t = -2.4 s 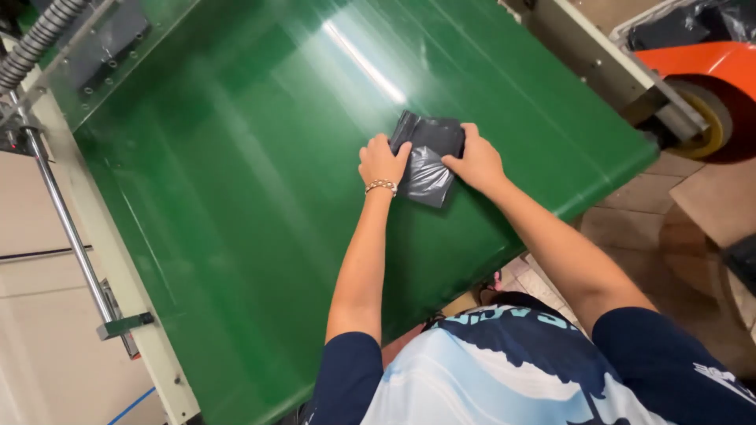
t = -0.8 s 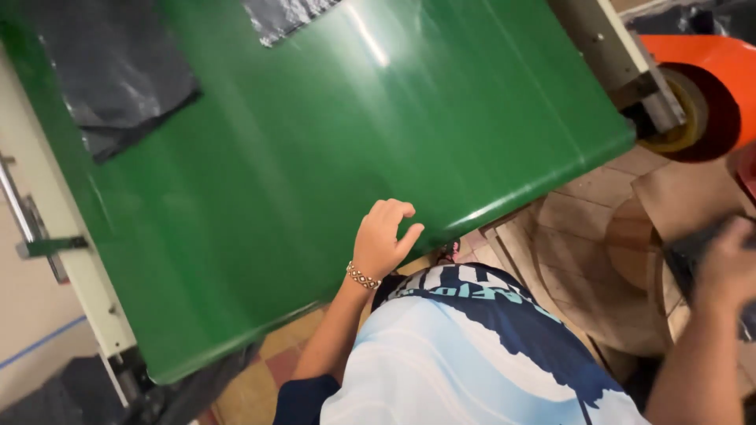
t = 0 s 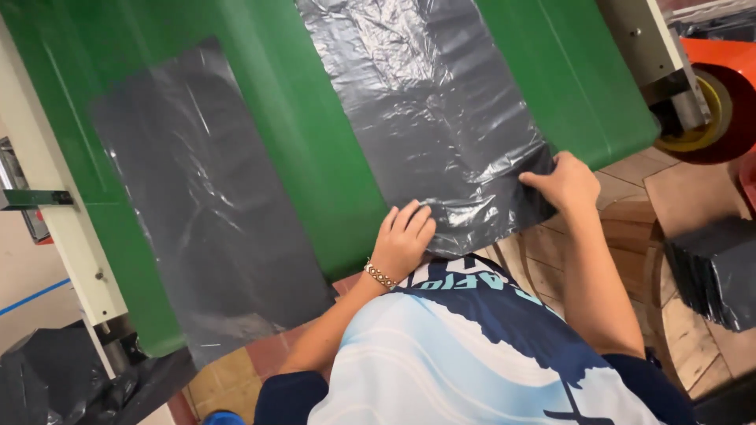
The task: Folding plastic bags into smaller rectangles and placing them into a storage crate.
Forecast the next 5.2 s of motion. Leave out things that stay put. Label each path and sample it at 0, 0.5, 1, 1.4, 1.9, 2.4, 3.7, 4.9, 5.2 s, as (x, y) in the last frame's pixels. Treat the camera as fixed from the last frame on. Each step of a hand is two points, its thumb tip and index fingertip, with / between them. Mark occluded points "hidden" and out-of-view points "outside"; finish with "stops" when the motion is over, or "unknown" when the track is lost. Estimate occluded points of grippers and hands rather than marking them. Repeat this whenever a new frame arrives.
black plastic bag: (431, 118) (434, 142) (401, 97) (396, 100) (400, 93) (404, 122) (434, 119) stops
left hand: (430, 229)/(432, 221) (413, 255)/(429, 247) (318, 78)/(307, 82) (313, 78)/(304, 86) (313, 90)/(354, 91) (317, 151)/(320, 141) (418, 143)/(411, 145) (258, 251)/(249, 252) (200, 306)/(198, 310)
right hand: (518, 179)/(555, 171) (570, 195)/(559, 170) (435, 4)/(443, 28) (414, 32)/outside (414, 23)/(413, 11) (471, 118)/(466, 116) (414, 191)/(399, 169) (388, 220)/(367, 189) (315, 293)/(274, 313)

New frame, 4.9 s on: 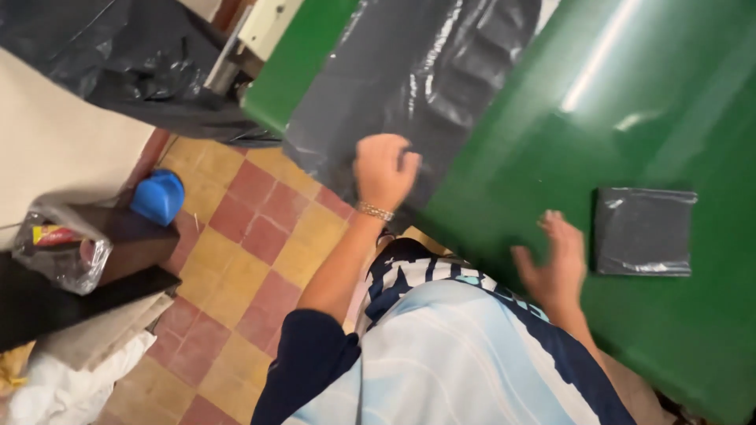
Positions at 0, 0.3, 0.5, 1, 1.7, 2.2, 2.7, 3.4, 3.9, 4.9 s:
black plastic bag: (408, 83) (416, 84) (425, 77) (446, 42) (463, 36) (462, 29) (436, 63) (425, 47) (430, 72) (431, 89)
left hand: (412, 151)/(408, 144) (326, 131)/(321, 131) (366, 130)/(356, 104) outside outside outside outside (380, 43)/outside (359, 97)/(355, 90) (418, 57)/(406, 41)
right hand: (518, 249)/(547, 217) (401, 223)/(370, 202) (384, 211)/(370, 195) (501, 49)/(510, 36) outside outside (470, 106)/(468, 84) (442, 62)/(491, 23) (373, 106)/(375, 68) (438, 94)/(441, 95)

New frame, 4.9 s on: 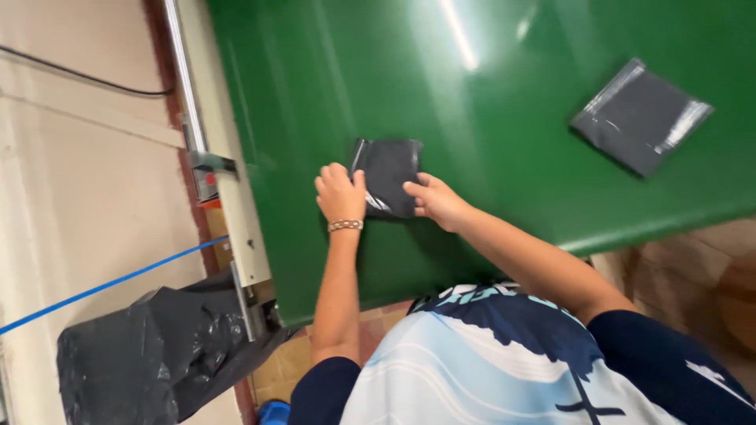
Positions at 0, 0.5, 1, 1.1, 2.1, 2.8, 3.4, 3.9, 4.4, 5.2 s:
black plastic bag: (387, 177) (588, 131) (644, 113) (645, 112) outside hidden hidden hidden hidden hidden
left hand: (361, 174)/(345, 176) (557, 118)/(533, 112) (619, 89)/(591, 88) (619, 89)/(593, 79) outside outside outside outside outside outside
right hand: (399, 184)/(400, 179) (600, 150)/(641, 111) (670, 130)/(711, 100) (665, 128)/(713, 99) outside outside outside outside outside outside

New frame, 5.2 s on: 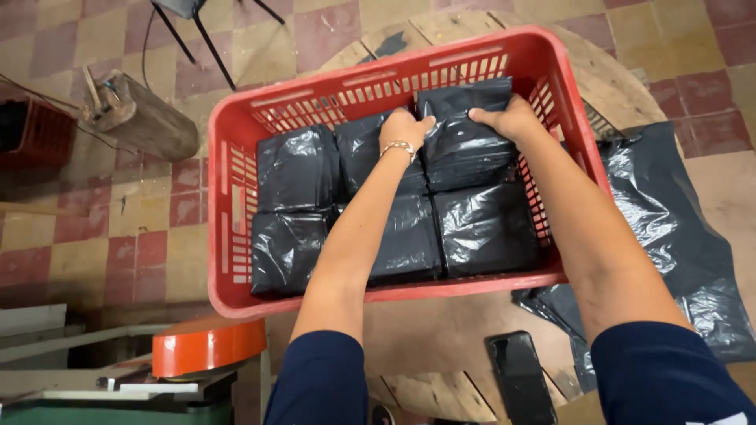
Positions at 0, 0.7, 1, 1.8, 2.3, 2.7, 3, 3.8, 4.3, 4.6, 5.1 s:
left hand: (432, 116)/(411, 123) (439, 112)/(426, 118) (429, 106)/(412, 110) (408, 151)/(392, 119) (403, 238)/(404, 201) outside outside outside outside outside outside
right hand: (469, 114)/(499, 103) (471, 90)/(502, 89) (483, 56)/(522, 75) (425, 148)/(427, 107) (409, 153)/(403, 111) unknown

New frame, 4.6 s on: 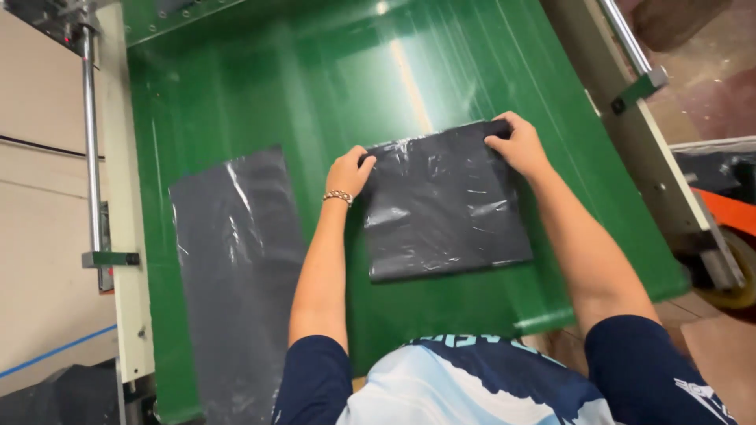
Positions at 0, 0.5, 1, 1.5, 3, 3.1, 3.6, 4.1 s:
black plastic bag: (444, 201) (442, 203) (440, 225) (445, 229) (476, 236) (476, 237) (462, 244) (462, 244)
left hand: (375, 159)/(367, 157) (381, 163)/(370, 152) (342, 197)/(387, 198) (399, 232)/(378, 210) (444, 223)/(431, 223) (444, 224)/(430, 221) (309, 339)/(286, 325) (261, 343)/(260, 327)
right hand: (487, 143)/(491, 125) (470, 149)/(479, 128) (491, 197)/(488, 195) (472, 247)/(473, 230) (499, 251)/(482, 246) (510, 261)/(492, 256) (378, 364)/(352, 354) (288, 396)/(285, 383)

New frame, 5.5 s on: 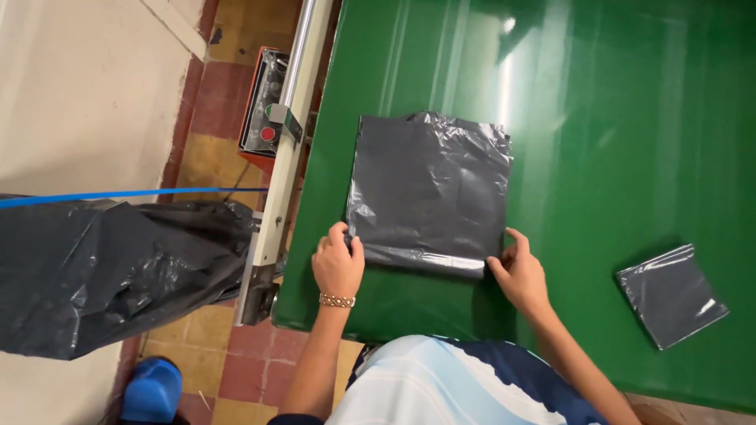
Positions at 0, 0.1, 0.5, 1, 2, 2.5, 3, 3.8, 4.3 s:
black plastic bag: (430, 195) (430, 196) (424, 200) (430, 196) (423, 233) (422, 241) (427, 243) (420, 245) (431, 259)
left hand: (357, 239)/(345, 225) (375, 232)/(357, 212) (455, 223)/(448, 182) (427, 191)/(429, 185) (350, 244)/(355, 216) (338, 256)/(348, 256) (424, 253)/(419, 222) (367, 270)/(358, 273) (414, 281)/(405, 277)
right hand: (490, 259)/(509, 231) (495, 246)/(516, 218) (480, 169)/(508, 156) (489, 161)/(520, 139) (489, 255)/(481, 241) (484, 275)/(480, 274) (464, 279)/(472, 268) (384, 298)/(384, 261) (382, 306)/(374, 280)

